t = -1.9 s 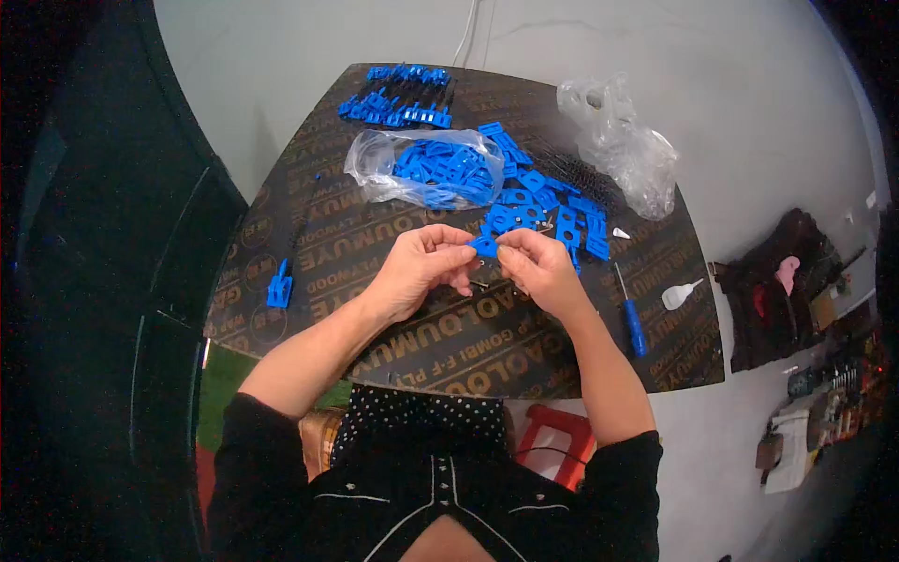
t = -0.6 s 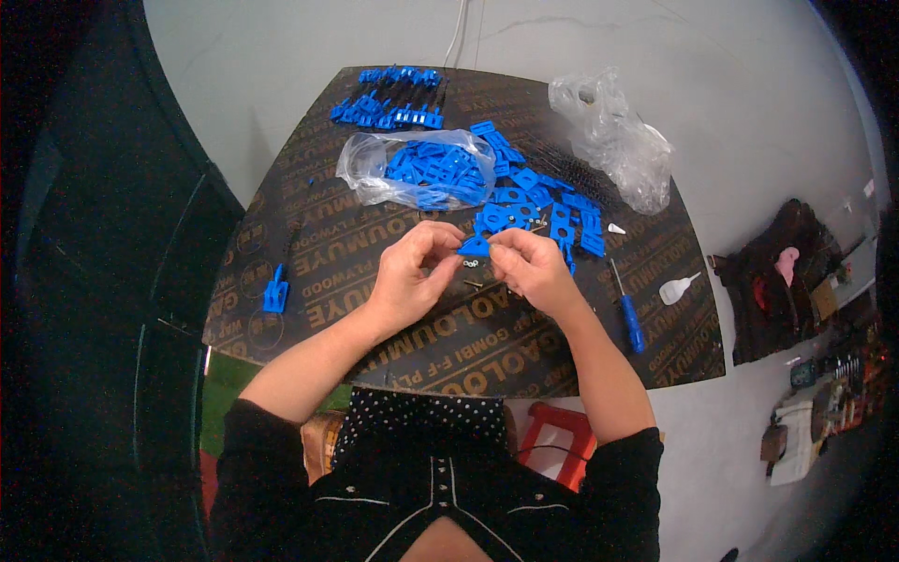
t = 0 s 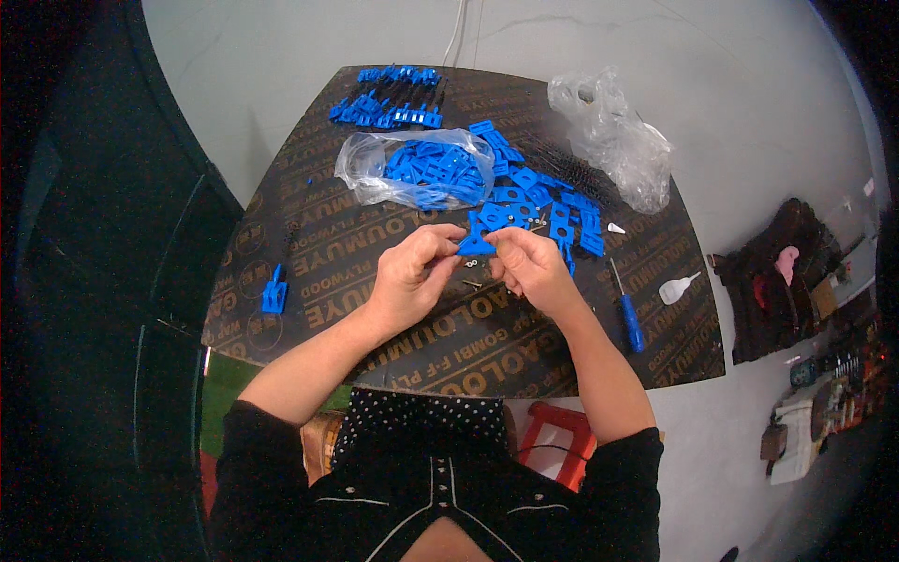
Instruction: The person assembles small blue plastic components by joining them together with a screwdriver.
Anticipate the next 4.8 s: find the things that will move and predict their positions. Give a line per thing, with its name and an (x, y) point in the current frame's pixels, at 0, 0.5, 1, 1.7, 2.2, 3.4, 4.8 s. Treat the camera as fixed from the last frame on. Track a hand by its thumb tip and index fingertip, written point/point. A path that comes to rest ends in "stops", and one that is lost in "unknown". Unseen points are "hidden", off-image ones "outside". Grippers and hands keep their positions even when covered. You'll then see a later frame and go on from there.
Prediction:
blue plastic hinged component: (475, 246) (472, 242) (474, 248) (474, 245) (470, 249) (417, 295) (411, 314)
left hand: (456, 258)/(451, 251) (451, 255)/(448, 248) (453, 259)/(450, 255) (451, 252)/(453, 234) (446, 255)/(448, 247) (404, 314)/(408, 287) (407, 328)/(397, 310)
right hand: (495, 245)/(487, 249) (492, 258)/(497, 240) (494, 261)/(501, 260) (497, 258)/(506, 256) (496, 262)/(501, 260) (446, 308)/(446, 305) (526, 331)/(530, 331)

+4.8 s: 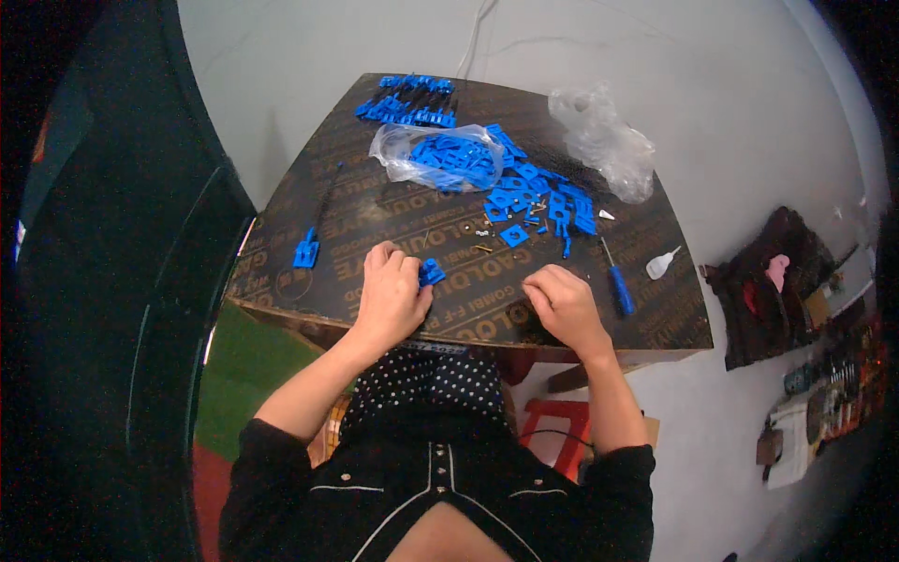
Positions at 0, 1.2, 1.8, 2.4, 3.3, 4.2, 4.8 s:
blue plastic hinged component: (430, 273) (443, 269) (455, 278) (445, 290) (442, 282) (422, 267) (418, 256)
left hand: (425, 286)/(419, 268) (432, 282)/(427, 261) (442, 289)/(438, 264) (428, 275)/(435, 293) (432, 301)/(430, 272) (418, 282)/(407, 270) (414, 266)/(410, 263)
right hand: (530, 288)/(533, 288) (475, 268)/(469, 271) (473, 269)/(468, 278) (464, 278)/(459, 287) (459, 269)/(456, 280) (494, 272)/(488, 279) (531, 257)/(534, 253)

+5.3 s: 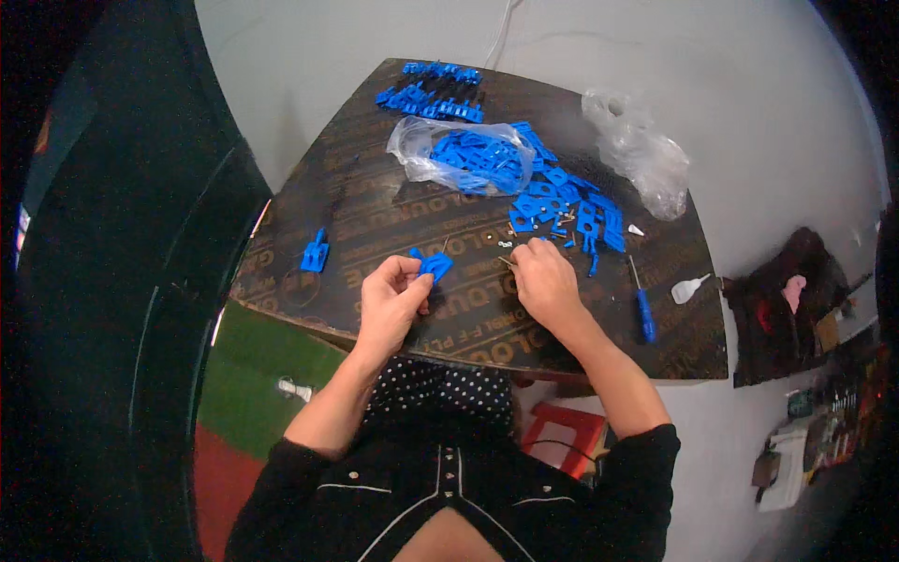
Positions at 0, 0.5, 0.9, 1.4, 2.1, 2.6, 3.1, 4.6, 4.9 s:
brass screw: (506, 261) (482, 259) (449, 273) (450, 275) (449, 280) (447, 280) (454, 277) stops
left hand: (429, 277)/(427, 275) (422, 269)/(421, 266) (422, 268)/(417, 261) (433, 276)/(423, 267) (437, 284)/(422, 275) (436, 285)/(419, 276) (432, 282)/(421, 273) (442, 285)/(438, 252) (447, 284)/(438, 247)
right hand: (518, 267)/(521, 262) (496, 271)/(501, 265) (463, 287)/(468, 281) (461, 289)/(470, 284) (458, 288)/(467, 284) (457, 288)/(462, 282) (462, 283)/(464, 275) (472, 270)/(469, 274) (475, 270)/(473, 273)

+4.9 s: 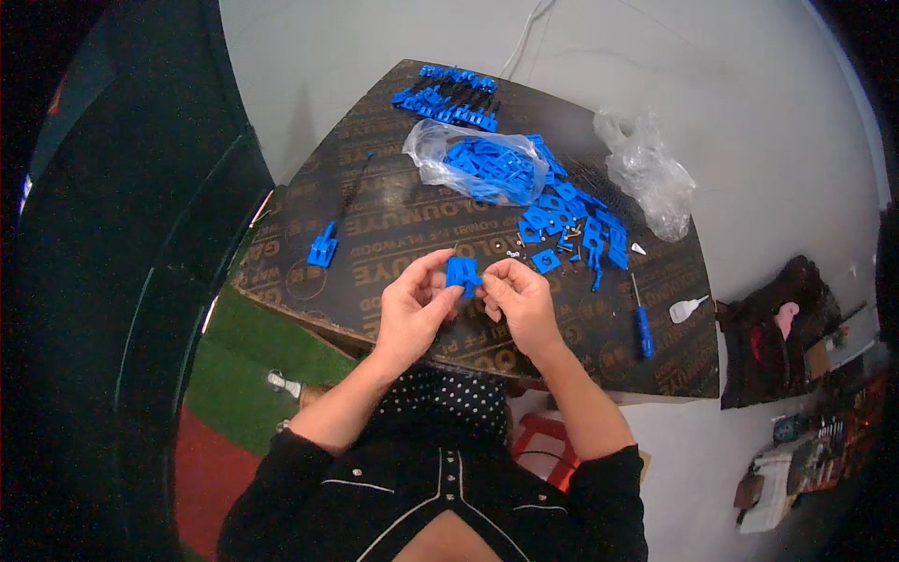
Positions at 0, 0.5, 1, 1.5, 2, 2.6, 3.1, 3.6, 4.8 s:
blue plastic hinged component: (462, 275) (459, 277) (458, 278) (462, 278) (463, 279) (457, 276) (455, 281) (456, 287) (490, 319)
left hand: (458, 290)/(451, 253) (449, 288)/(450, 259) (450, 288)/(450, 261) (456, 290)/(451, 259) (458, 291)/(451, 260) (450, 287)/(447, 257) (440, 278)/(450, 261) (444, 276)/(449, 257) (486, 299)/(487, 282)
right hand: (486, 278)/(483, 281) (482, 282)/(482, 282) (483, 280)/(482, 282) (481, 282)/(480, 282) (481, 282)/(480, 284) (482, 287)/(474, 282) (472, 290)/(474, 281) (467, 295)/(466, 271) (500, 332)/(506, 308)

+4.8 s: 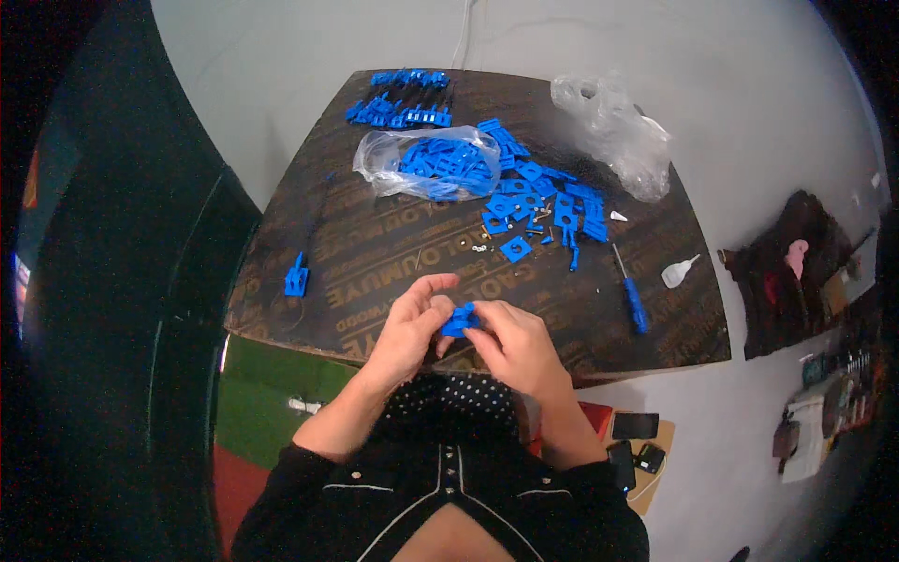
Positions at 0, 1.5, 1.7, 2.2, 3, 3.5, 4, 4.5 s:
blue plastic hinged component: (461, 320) (488, 307) (495, 304) (507, 309) (510, 306) (511, 306) (514, 310) (509, 316)
left hand: (452, 301)/(455, 282) (480, 309)/(475, 293) (486, 308)/(477, 288) (493, 312)/(492, 293) (500, 312)/(494, 290) (500, 307)/(497, 286) (505, 311)/(502, 288) (505, 309)/(505, 302)
right hand: (472, 331)/(474, 307) (499, 321)/(502, 290) (503, 321)/(507, 286) (514, 313)/(509, 289) (524, 300)/(510, 283) (528, 300)/(510, 286) (530, 304)/(515, 289) (520, 310)/(506, 296)

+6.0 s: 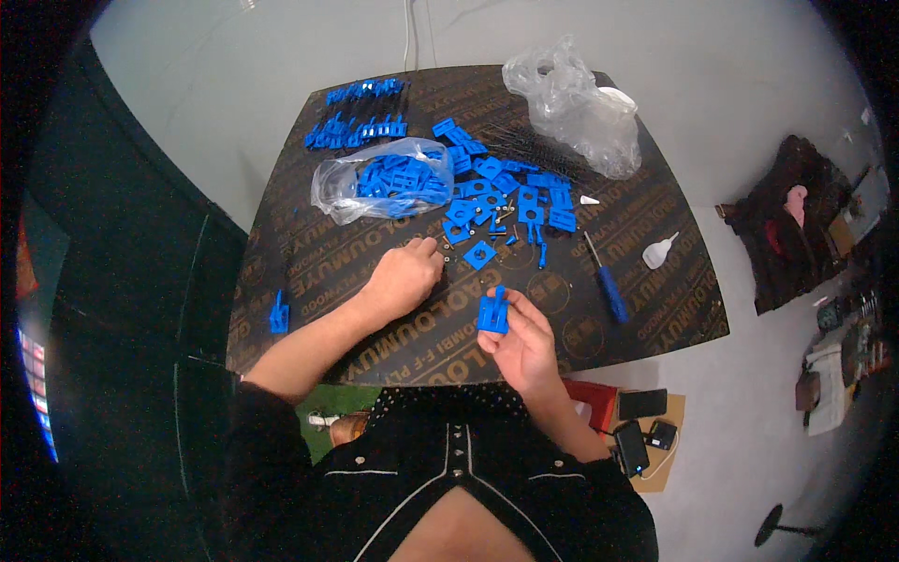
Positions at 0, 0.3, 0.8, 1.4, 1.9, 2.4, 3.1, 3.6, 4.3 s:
small metal nut: hidden hidden (446, 248) (482, 306) (480, 311) stops
left hand: (429, 273)/(430, 266) (429, 269)/(430, 260) (443, 266)/(438, 258) (476, 310)/(480, 308) (473, 310)/(477, 307) (475, 314)/(479, 308) (476, 317)/(479, 312) stops

